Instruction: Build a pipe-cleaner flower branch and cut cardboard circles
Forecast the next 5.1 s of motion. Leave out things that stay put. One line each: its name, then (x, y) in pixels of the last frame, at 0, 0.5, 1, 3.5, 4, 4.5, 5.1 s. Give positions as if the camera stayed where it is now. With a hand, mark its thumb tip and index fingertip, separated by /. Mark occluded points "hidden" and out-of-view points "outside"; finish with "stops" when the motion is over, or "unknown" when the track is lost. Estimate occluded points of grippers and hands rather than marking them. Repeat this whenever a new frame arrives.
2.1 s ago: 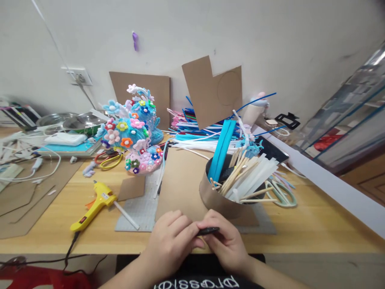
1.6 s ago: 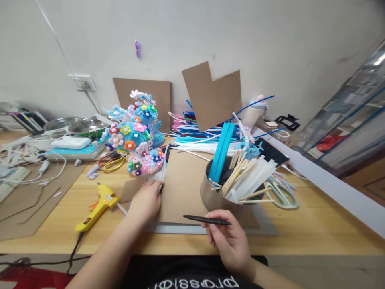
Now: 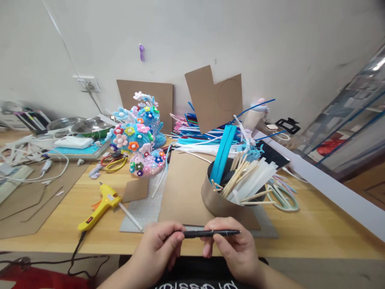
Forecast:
black pen: (214, 233) (106, 171) hidden hidden hidden hidden hidden
metal cup of sticks and glue sticks: (227, 194) (227, 194) (227, 194) (97, 122) (92, 120) stops
left hand: (186, 230)/(187, 242) (103, 182)/(105, 188) (136, 177)/(128, 184) (104, 117)/(91, 117) unknown
right hand: (216, 236)/(212, 230) (222, 243)/(210, 239) (267, 228)/(267, 224) unknown

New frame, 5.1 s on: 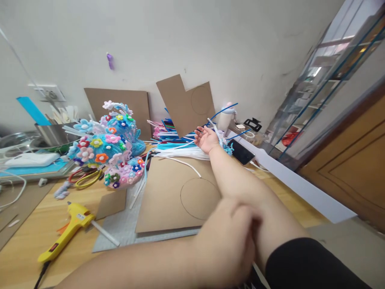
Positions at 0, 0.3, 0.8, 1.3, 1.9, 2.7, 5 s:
notched cardboard piece with drawn circle: (185, 107) (185, 107) (185, 107) (185, 107) (185, 107) (185, 105) (207, 175)
large rectangular cardboard sheet with drawn circle: (183, 193) (183, 193) (183, 193) (183, 193) (189, 195) (184, 208) (184, 208)
left hand: (244, 228)/(262, 219) (235, 189)/(242, 183) (240, 192)/(245, 188) (143, 211)/(143, 204) (159, 207)/(145, 195) (182, 131)/(169, 123) (85, 176)/(80, 178)
right hand: (204, 126)/(199, 128) (206, 126)/(200, 128) (210, 125)/(203, 129) (198, 182)/(193, 178) (206, 175)/(202, 171) unknown

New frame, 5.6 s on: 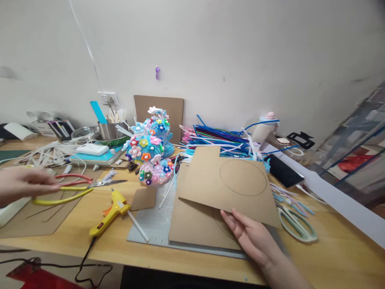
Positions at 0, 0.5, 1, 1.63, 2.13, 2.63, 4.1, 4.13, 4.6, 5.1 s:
notched cardboard piece with drawn circle: (229, 186) (220, 186) (222, 184) (232, 172) (231, 174) (238, 187) (237, 197) (237, 197) (242, 198) (225, 159)
red and yellow scissors: (158, 194) (216, 242) (315, 236) (348, 251) (331, 257) (312, 246) (300, 232) (300, 232) (296, 225) (290, 241)
right hand: (230, 210)/(233, 208) (228, 261)/(219, 250) (286, 234)/(286, 234) (326, 240)/(310, 239) (313, 265)/(313, 249) (316, 256)/(296, 251) (290, 228)/(298, 250) (293, 229)/(297, 250) (291, 225)/(293, 242) unknown

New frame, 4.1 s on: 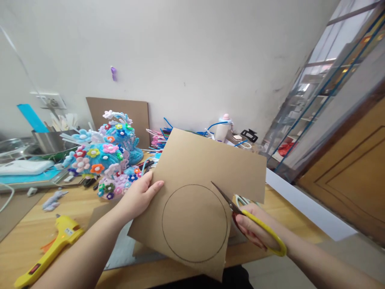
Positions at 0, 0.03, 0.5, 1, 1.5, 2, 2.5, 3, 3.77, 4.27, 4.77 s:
notched cardboard piece with drawn circle: (196, 197) (196, 197) (199, 197) (183, 162) (198, 171) (186, 166) (192, 173) (195, 177) (190, 177) (193, 181) (205, 172)
red and yellow scissors: (244, 215) (244, 215) (242, 210) (237, 226) (230, 246) (218, 238) (217, 238) (221, 236) (219, 233) (216, 229) (225, 228)
left hand: (163, 181)/(165, 177) (163, 181)/(165, 177) (168, 185)/(172, 189) (159, 164)/(162, 160) (172, 168)/(175, 163) (167, 172)/(168, 167) (172, 175)/(175, 169) (173, 180)/(177, 175) (173, 179)/(176, 175) (175, 181)/(180, 181) (193, 199)/(195, 223)

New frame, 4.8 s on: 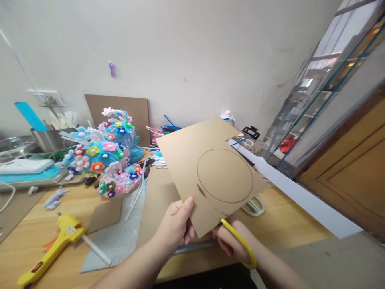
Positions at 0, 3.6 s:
notched cardboard piece with drawn circle: (208, 170) (191, 180)
left hand: (195, 197)/(197, 221) (182, 193)/(183, 199)

